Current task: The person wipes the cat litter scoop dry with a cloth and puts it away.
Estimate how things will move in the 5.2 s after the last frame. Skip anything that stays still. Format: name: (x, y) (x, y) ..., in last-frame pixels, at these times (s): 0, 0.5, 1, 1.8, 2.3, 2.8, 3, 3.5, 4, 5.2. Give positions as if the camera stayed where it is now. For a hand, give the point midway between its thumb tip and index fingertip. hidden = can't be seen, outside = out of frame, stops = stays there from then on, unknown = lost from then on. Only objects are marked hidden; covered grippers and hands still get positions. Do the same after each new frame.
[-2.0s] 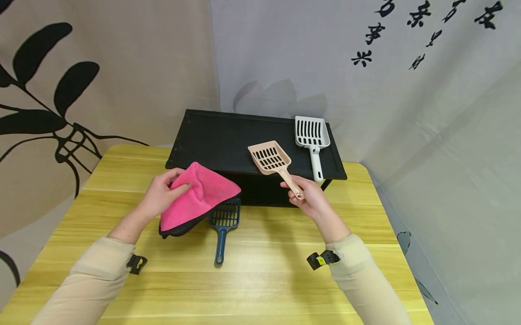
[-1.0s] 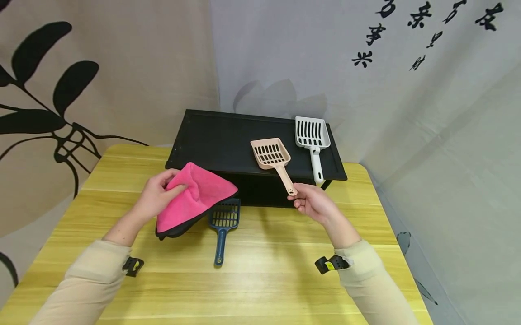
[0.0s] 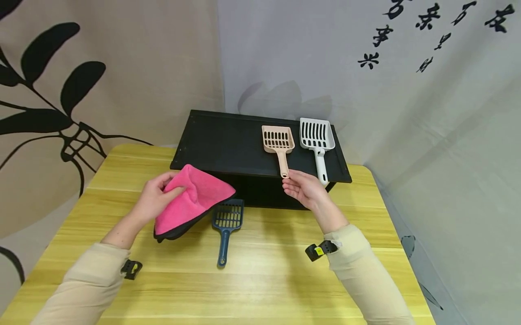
pink cloth with black edge: (191, 201) (188, 202) (185, 201) (181, 201) (182, 202) (183, 203) (184, 204) (185, 204) (190, 203) (233, 237)
blue litter scoop: (226, 227) (226, 227) (226, 227) (226, 227) (226, 227) (234, 226) (237, 226) (246, 229) (255, 232) (259, 240)
left hand: (182, 183) (178, 184) (174, 184) (167, 189) (166, 189) (169, 184) (170, 184) (172, 184) (183, 186) (242, 236)
right hand: (283, 172) (284, 168) (283, 178) (239, 227) (226, 234) (232, 234) (237, 233) (250, 235) (262, 239) (253, 237)

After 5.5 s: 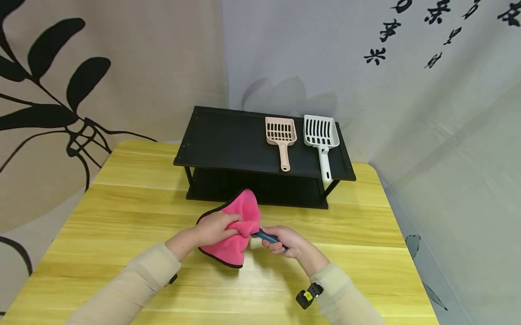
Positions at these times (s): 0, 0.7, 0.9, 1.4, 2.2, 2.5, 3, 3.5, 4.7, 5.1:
pink cloth with black edge: (232, 230) (204, 213) (206, 207) (227, 223) (225, 224) (220, 223) (213, 222) (205, 215) (214, 221) (207, 217)
blue litter scoop: (257, 234) (255, 221) (253, 224) (254, 231) (249, 227) (250, 226) (251, 226) (257, 220) stops
left hand: (236, 232) (204, 203) (204, 196) (240, 216) (237, 206) (232, 203) (222, 198) (209, 188) (226, 204) (214, 195)

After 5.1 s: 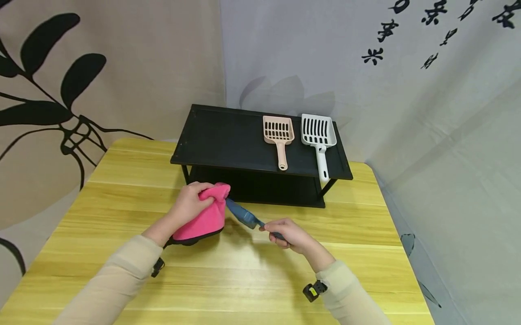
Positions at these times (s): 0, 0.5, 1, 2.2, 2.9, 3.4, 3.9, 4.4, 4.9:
pink cloth with black edge: (204, 216) (218, 220) (219, 221) (201, 214) (198, 212) (192, 211) (182, 213) (177, 212) (175, 212)
blue litter scoop: (251, 220) (254, 218) (251, 219) (253, 215) (252, 213) (249, 204) (242, 179) (241, 165) (239, 161)
left hand: (211, 194) (228, 202) (230, 203) (204, 190) (201, 188) (194, 186) (184, 186) (176, 186) (174, 186)
right hand: (257, 229) (254, 227) (250, 230) (260, 228) (265, 224) (265, 214) (256, 191) (249, 177) (252, 174)

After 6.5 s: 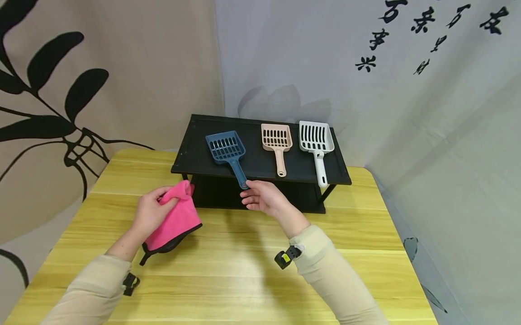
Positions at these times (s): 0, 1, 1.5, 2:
pink cloth with black edge: (175, 218) (172, 223) (171, 223) (152, 222)
blue litter scoop: (230, 155) (230, 144) stops
left hand: (173, 193) (171, 198) (168, 198) (149, 197)
right hand: (240, 184) (232, 173) (239, 170) (246, 190)

